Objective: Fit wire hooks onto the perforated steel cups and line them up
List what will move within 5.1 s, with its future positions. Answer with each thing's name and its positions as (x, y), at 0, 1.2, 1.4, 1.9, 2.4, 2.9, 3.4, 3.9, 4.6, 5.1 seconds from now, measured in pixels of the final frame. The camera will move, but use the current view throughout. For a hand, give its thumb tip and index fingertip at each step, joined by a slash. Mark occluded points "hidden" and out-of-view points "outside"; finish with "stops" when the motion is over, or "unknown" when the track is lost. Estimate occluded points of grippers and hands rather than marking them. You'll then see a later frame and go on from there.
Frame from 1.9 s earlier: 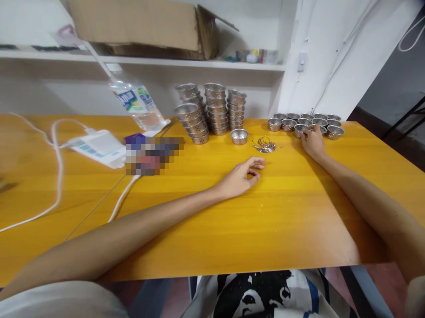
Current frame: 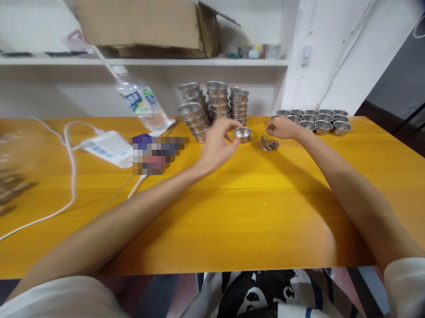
perforated steel cup: (189, 112) (188, 100) (240, 130) (269, 180) (268, 180) (267, 181) (265, 179) (265, 182) (261, 180) (259, 180)
curved wire hook: hidden (270, 127) (273, 115) (279, 170) (278, 166) (278, 166) (278, 165) (276, 166) (266, 175) (265, 180)
left hand: (240, 141)/(241, 130) (204, 107)/(190, 110) (242, 137)/(226, 135) (268, 195)/(258, 171) (269, 193)/(260, 171) (269, 193)/(268, 166) (269, 191)/(271, 162) (268, 193)/(269, 175) (264, 194)/(267, 173) (261, 198)/(265, 175)

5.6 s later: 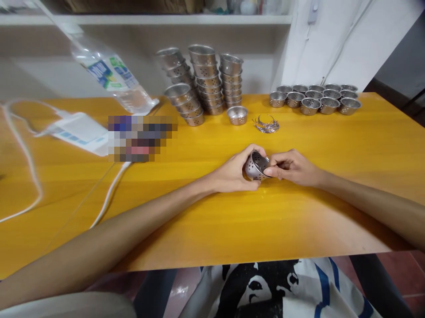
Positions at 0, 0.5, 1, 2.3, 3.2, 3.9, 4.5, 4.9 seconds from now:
perforated steel cup: (257, 166) (257, 166) (257, 167) (293, 110) (289, 107) (292, 105) stops
curved wire hook: (264, 165) (263, 166) (263, 166) (296, 106) hidden hidden hidden hidden
left hand: (259, 185)/(264, 161) (259, 186)/(263, 161) (258, 185)/(263, 160) (255, 166)/(260, 152) (255, 168)/(262, 156) unknown
right hand: (263, 175)/(278, 177) (265, 175)/(280, 176) (263, 177)/(281, 175) (295, 108)/(301, 110) (296, 101)/(295, 102) (268, 124)/(267, 126) (270, 114)/(268, 116) (278, 106)/(274, 108)

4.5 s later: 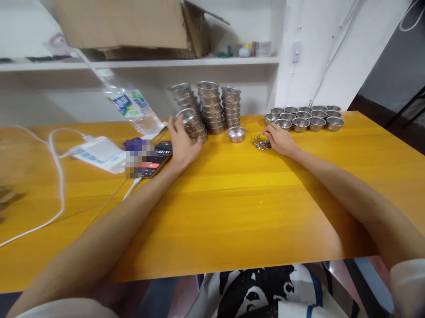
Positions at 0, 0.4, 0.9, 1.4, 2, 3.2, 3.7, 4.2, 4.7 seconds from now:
perforated steel cup: (236, 134) (236, 134) (245, 161) (256, 177) (262, 182) (253, 176) stops
curved wire hook: hidden hidden (272, 139) (269, 162) (266, 165) (262, 174) (259, 173) stops
left hand: (202, 134)/(194, 123) (231, 154)/(234, 135) (248, 179)/(242, 171) (257, 195)/(251, 179) (257, 194)/(257, 171) (263, 188)/(259, 171) (261, 188)/(256, 174) stops
right hand: (265, 132)/(263, 134) (271, 125)/(268, 126) (274, 140)/(272, 142) (274, 164)/(269, 165) (271, 166)/(266, 169) (262, 174)/(267, 183) (258, 177)/(266, 185) stops

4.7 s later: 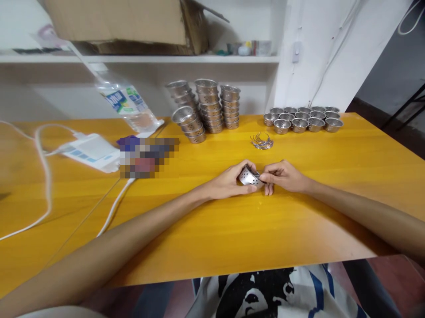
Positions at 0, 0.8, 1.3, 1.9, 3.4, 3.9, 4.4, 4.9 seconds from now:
perforated steel cup: (250, 178) (243, 145) (262, 124) (264, 127) stops
perforated steel cup: (177, 87) (177, 87) (177, 87) (177, 87) (177, 87) (178, 88) outside (264, 178)
pile of wire hooks: (262, 143) (262, 143) (252, 154) (252, 156) (252, 154) (252, 153) stops
left hand: (259, 189)/(255, 174) (250, 154)/(243, 142) (263, 132)/(259, 127) (264, 134)/(260, 130) (181, 38)/(170, 25) (187, 98)/(180, 93) outside/(143, 15) (265, 190)/(252, 184)
right hand: (259, 180)/(266, 187) (267, 154)/(265, 152) (250, 174)/(246, 159) (251, 171)/(246, 160) (256, 168)/(246, 158) (259, 167)/(249, 157) (263, 164)/(251, 154) (286, 125)/(288, 105)

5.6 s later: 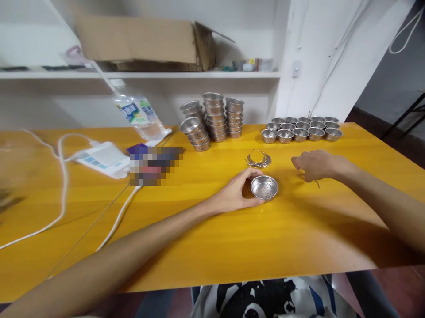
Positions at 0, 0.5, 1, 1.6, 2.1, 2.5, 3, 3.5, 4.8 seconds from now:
perforated steel cup: (264, 188) (265, 191) (265, 192) (266, 191) (267, 192) (265, 191) (261, 187) (256, 187) (251, 179)
curved wire hook: (315, 181) (268, 174) (265, 176) (266, 177) (266, 177) (261, 185) (257, 182) (255, 184) (251, 170)
left hand: (265, 202)/(263, 177) (267, 208)/(263, 172) (268, 205)/(261, 181) (268, 205)/(265, 185) (268, 207)/(262, 182) (268, 201)/(266, 186) (262, 195)/(261, 183) (258, 199)/(253, 185) (258, 193)/(254, 177)
right hand: (308, 175)/(298, 171) (275, 174)/(274, 182) (266, 174)/(271, 183) (267, 175)/(271, 182) (268, 173)/(273, 182) (258, 181)/(255, 185) (257, 187)/(261, 187) (255, 188)/(266, 187) (254, 181)/(254, 167)

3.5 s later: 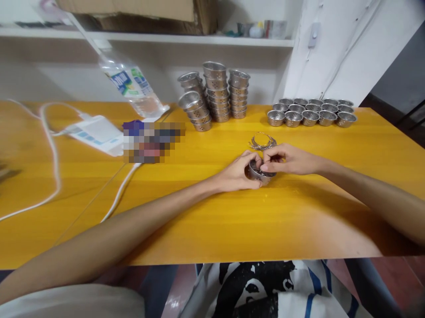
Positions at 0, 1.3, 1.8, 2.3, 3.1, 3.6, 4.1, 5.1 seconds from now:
perforated steel cup: (260, 171) (255, 163) (291, 125) (347, 128) (342, 127) stops
perforated steel cup: (189, 101) (189, 101) (189, 101) (189, 101) (189, 101) (190, 102) (191, 88) (259, 170)
curved wire hook: (260, 168) (256, 153) hidden hidden hidden hidden hidden hidden
left hand: (262, 184)/(257, 169) (262, 178)/(258, 161) (256, 168)/(260, 144) (252, 167)/(255, 153) (252, 167)/(256, 155) (196, 109)/(191, 104) (203, 99)/(193, 99) (256, 183)/(252, 164)
right hand: (260, 172)/(271, 172) (259, 165)/(259, 150) (290, 128)/(294, 125) (349, 129)/(354, 129) (351, 120)/(352, 127) (286, 135)/(281, 133) (272, 145)/(267, 148) (275, 136)/(272, 140)

